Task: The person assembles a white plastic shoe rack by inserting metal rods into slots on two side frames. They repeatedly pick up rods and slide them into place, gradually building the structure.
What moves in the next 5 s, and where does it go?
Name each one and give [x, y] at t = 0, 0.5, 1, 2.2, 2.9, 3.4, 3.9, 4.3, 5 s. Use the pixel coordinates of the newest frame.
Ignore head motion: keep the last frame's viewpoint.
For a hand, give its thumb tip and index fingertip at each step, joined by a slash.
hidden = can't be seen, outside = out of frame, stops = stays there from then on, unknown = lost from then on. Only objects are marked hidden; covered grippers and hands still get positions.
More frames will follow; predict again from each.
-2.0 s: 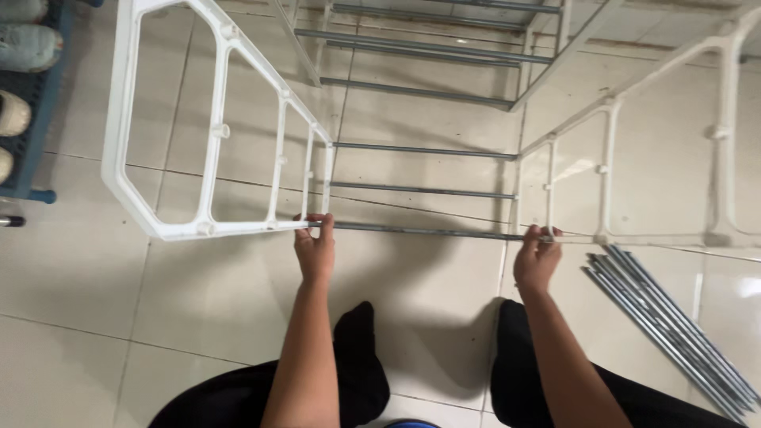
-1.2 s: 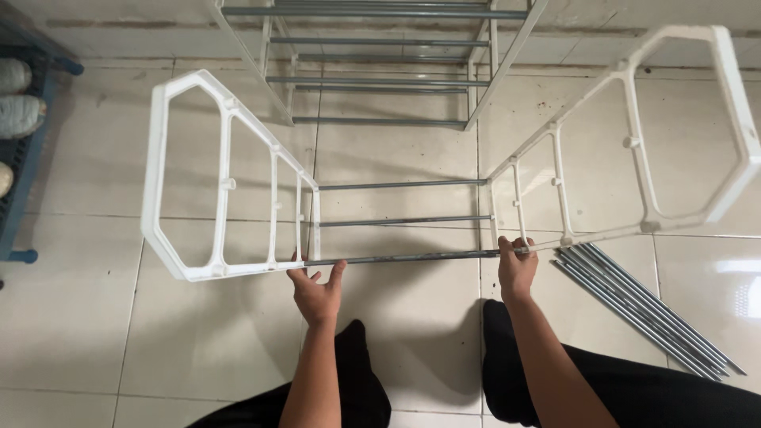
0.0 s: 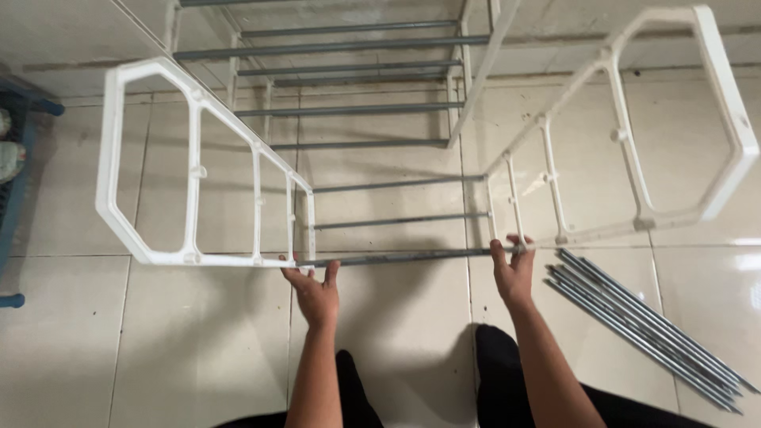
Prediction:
partly assembled white shoe rack: [402, 218] [393, 204] [393, 204] [393, 204] [393, 204] [387, 210] [400, 235] [396, 240] [407, 250]
gray metal rod: hidden hidden [568, 304] [421, 268] [409, 222] [402, 236] [428, 260] [416, 241] [405, 238]
left hand: [336, 264]/[279, 261] [478, 303]/[457, 271] [476, 298]/[463, 269] [314, 262]/[312, 252] [282, 274]/[247, 248] [309, 262]/[299, 240] [299, 273]/[288, 261] [296, 272]/[269, 236] [291, 244]/[288, 242]
right hand: [495, 245]/[510, 240] [528, 284]/[547, 274] [541, 295]/[539, 274] [394, 269]/[393, 261] [411, 226]/[422, 215] [408, 249]/[413, 231] [422, 284]/[430, 258] [393, 263]/[415, 237] [374, 243]/[397, 242]

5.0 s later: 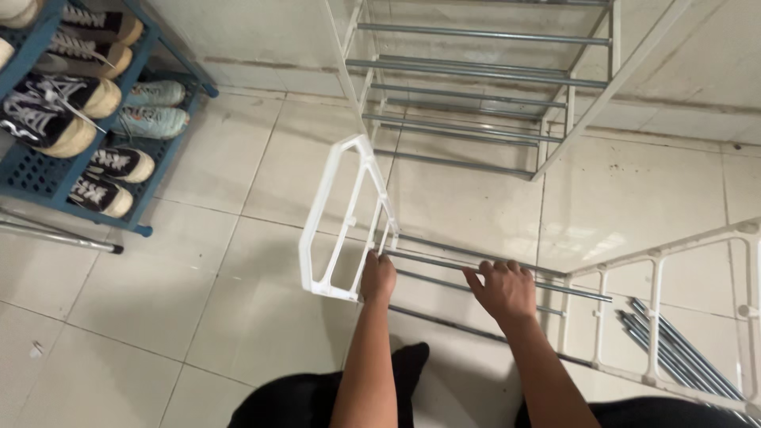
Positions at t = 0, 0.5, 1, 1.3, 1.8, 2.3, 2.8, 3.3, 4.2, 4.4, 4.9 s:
gray metal rod: [497, 275] [490, 274] [499, 257] [494, 271] [497, 285] [495, 295] [490, 299] [490, 290] [490, 276] [492, 282] [493, 294]
left hand: [382, 255]/[376, 252] [386, 261]/[376, 243] [385, 263]/[384, 260] [381, 266]/[379, 242] [387, 270]/[380, 249] [383, 260]/[379, 248] [387, 255]/[378, 250] [385, 264]/[378, 255] stops
right hand: [467, 272]/[486, 276] [482, 281]/[470, 265] [492, 265]/[492, 258] [489, 278]/[488, 269] [447, 284]/[460, 278] [437, 281]/[459, 289] [435, 283]/[454, 291] [434, 278]/[445, 278] [434, 273]/[444, 272] [432, 275]/[445, 277] [421, 279]/[434, 280]

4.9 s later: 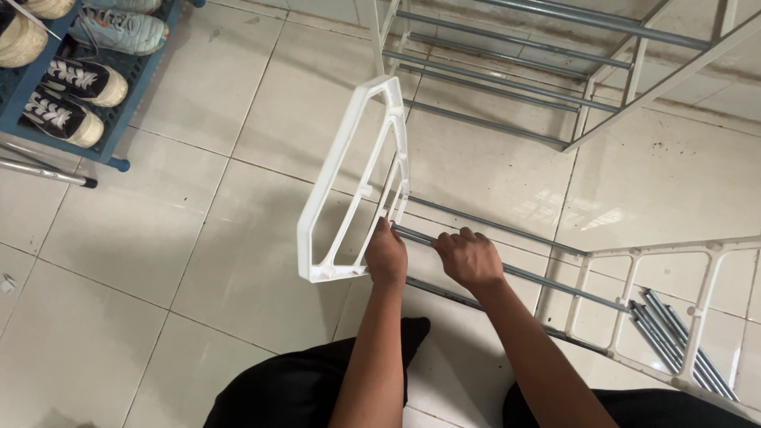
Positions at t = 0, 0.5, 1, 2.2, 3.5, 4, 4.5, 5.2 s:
right hand: [433, 245]/[448, 248] [430, 237]/[441, 237] [422, 232]/[431, 246] [404, 230]/[418, 248] [456, 248]/[470, 247] [458, 244]/[465, 258] [444, 247]/[458, 251] [437, 240]/[447, 241]

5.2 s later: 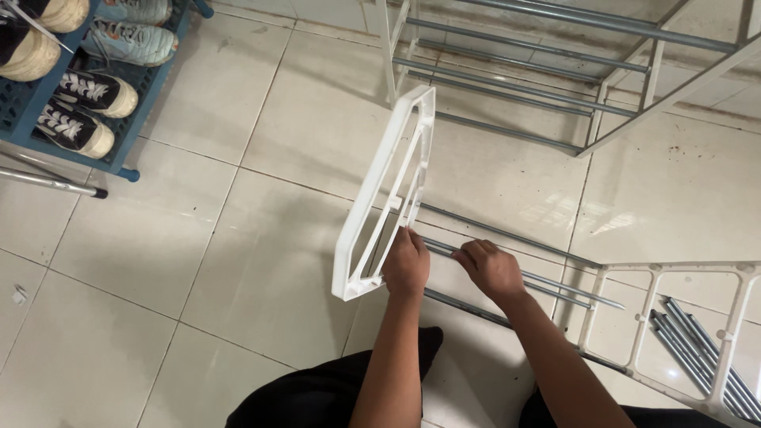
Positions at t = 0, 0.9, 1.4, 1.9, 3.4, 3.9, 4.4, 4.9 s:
partly assembled white shoe rack: [504, 273] [507, 269] [507, 267] [507, 277] [491, 274] [491, 275] [483, 275] [489, 279]
gray metal rod: [518, 272] [526, 269] [531, 261] [526, 271] [493, 262] [494, 271] [486, 273] [490, 276]
left hand: [412, 232]/[408, 233] [410, 226]/[405, 230] [408, 227]/[400, 226] [408, 227]/[403, 230] [468, 265]/[440, 224] [565, 283]/[538, 281] [570, 291]/[538, 290] [571, 291]/[540, 293]
right hand: [455, 251]/[464, 252] [446, 242]/[457, 249] [438, 242]/[448, 242] [433, 238]/[443, 252] [570, 278]/[580, 279] [595, 293]/[622, 282] [604, 295]/[599, 291] [597, 290]/[604, 295]

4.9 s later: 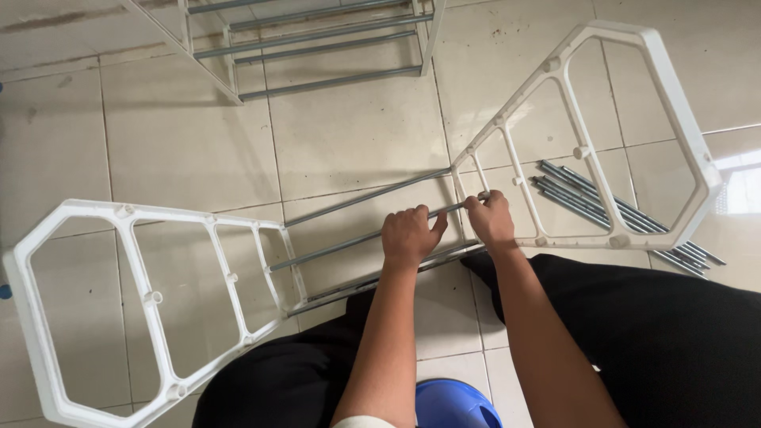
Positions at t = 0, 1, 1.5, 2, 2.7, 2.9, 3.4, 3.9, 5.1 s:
partly assembled white shoe rack: [378, 235] [381, 222] [387, 217] [384, 216] [392, 217] [389, 215] [394, 213] [392, 211] [382, 203]
gray metal rod: [378, 232] [382, 222] [392, 217] [386, 217] [396, 214] [392, 213] [396, 212] [402, 208] [380, 199]
left hand: [444, 213]/[423, 228] [437, 207]/[409, 194] [310, 225]/[263, 233] [314, 221]/[279, 241] [317, 218]/[281, 231] [316, 215]/[279, 228] [331, 215]/[275, 219] [327, 212]/[271, 218] [435, 279]/[432, 247]
right hand: [471, 201]/[483, 202] [474, 190]/[491, 191] [474, 185]/[492, 187] [483, 183]/[492, 184] [455, 197]/[492, 179] [446, 205]/[494, 185] [471, 186]/[508, 193] [473, 187]/[514, 182] [466, 264]/[475, 258]

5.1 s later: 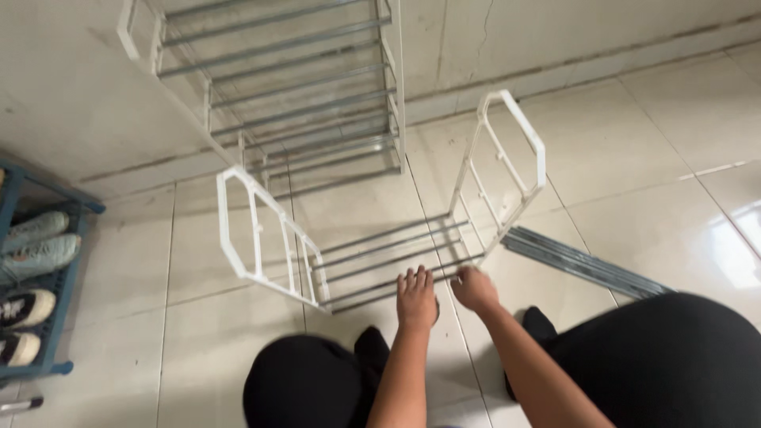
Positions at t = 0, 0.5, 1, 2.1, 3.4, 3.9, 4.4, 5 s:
partly assembled white shoe rack: [390, 253] [390, 253] [390, 253] [390, 253] [390, 253] [373, 229] [382, 242] [394, 250]
gray metal rod: [390, 246] [390, 246] [390, 246] [390, 246] [390, 246] [371, 221] [383, 238] [395, 246]
gray metal rod: hidden hidden [566, 264] [530, 271] [398, 217] [395, 227] [435, 255] [438, 265]
left hand: [428, 290]/[422, 266] [484, 285]/[484, 274] [486, 288]/[476, 264] [462, 265]/[457, 265] [291, 299]/[255, 277] [313, 292]/[290, 264] [314, 295]/[300, 288] [321, 263]/[289, 253]
right hand: [452, 278]/[459, 275] [493, 276]/[505, 273] [513, 264]/[521, 250] [507, 274]/[513, 271] [359, 233]/[371, 230] [379, 236]/[385, 226] [415, 270]/[423, 259] [397, 261]/[406, 261]

